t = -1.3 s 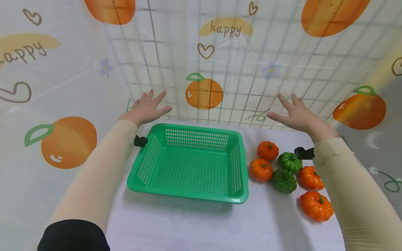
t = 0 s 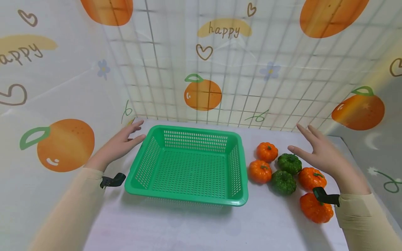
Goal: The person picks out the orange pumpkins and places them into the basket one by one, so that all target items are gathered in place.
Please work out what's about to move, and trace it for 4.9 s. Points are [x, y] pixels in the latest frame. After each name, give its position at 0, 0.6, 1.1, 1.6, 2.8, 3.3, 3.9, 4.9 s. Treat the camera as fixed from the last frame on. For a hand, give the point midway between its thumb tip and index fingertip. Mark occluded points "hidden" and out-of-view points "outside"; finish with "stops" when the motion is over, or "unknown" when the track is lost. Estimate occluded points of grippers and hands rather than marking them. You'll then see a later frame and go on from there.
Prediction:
large orange pumpkin: [316, 208] [316, 208] [316, 208] [316, 208] [316, 208] [318, 203] [315, 188] [284, 161]
left hand: [144, 129] [140, 146] stops
right hand: [291, 137] [301, 155] [312, 171] [324, 184] [313, 203] [316, 200] [312, 184] [282, 159]

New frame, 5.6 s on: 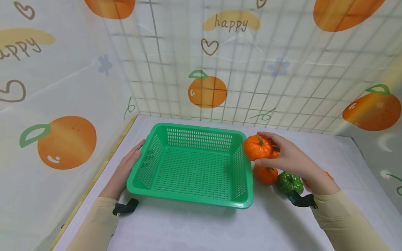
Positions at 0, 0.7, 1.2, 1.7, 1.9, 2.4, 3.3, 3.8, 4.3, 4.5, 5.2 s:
large orange pumpkin: [258, 148] [224, 144] [206, 143] [189, 146] [184, 149] [173, 158] [163, 175] [162, 178] stops
right hand: [255, 146] [220, 142] [203, 143] [186, 146] [180, 149] [170, 158] [161, 175] [160, 178] [159, 178] [159, 178] [164, 166]

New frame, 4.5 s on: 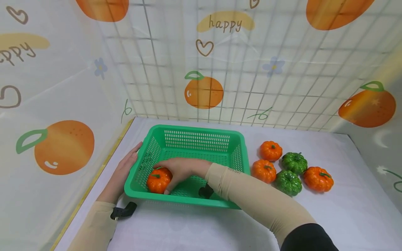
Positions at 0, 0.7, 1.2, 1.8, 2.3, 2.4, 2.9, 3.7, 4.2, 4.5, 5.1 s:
right hand: [157, 180] [161, 168] [176, 161] [212, 146] [235, 146] [239, 146] [257, 153] [265, 156] [266, 160] [263, 164] [260, 171]

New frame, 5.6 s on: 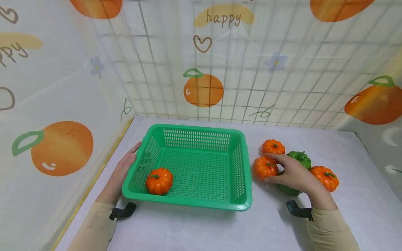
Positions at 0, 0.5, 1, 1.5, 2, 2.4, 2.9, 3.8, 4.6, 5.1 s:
small orange pumpkin: [265, 169] [266, 161] [263, 150] [253, 138] [235, 136] [222, 135] [206, 136] [182, 146] [172, 153] [172, 154]
right hand: [262, 168] [263, 161] [261, 148] [250, 138] [232, 135] [218, 135] [202, 135] [179, 146] [170, 153] [170, 154]

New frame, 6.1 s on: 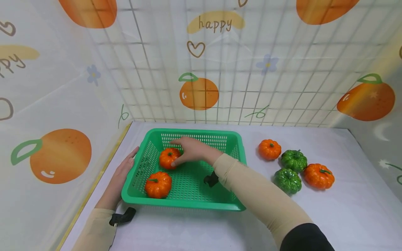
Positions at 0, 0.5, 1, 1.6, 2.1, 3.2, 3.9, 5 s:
right hand: [170, 153] [174, 145] [194, 140] [221, 135] [246, 132] [268, 140] [266, 146] [269, 142]

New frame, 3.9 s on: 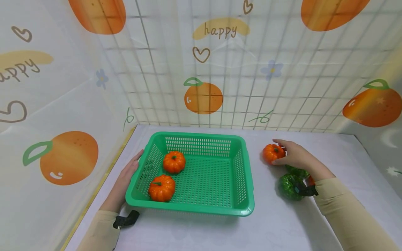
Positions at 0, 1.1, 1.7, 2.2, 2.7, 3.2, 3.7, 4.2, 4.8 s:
small orange pumpkin: [274, 154] [278, 149] [270, 145] [260, 140] [241, 138] [224, 140] [209, 147] [204, 155] [204, 160]
right hand: [270, 151] [273, 147] [266, 143] [256, 138] [238, 136] [221, 139] [206, 146] [202, 154] [202, 159]

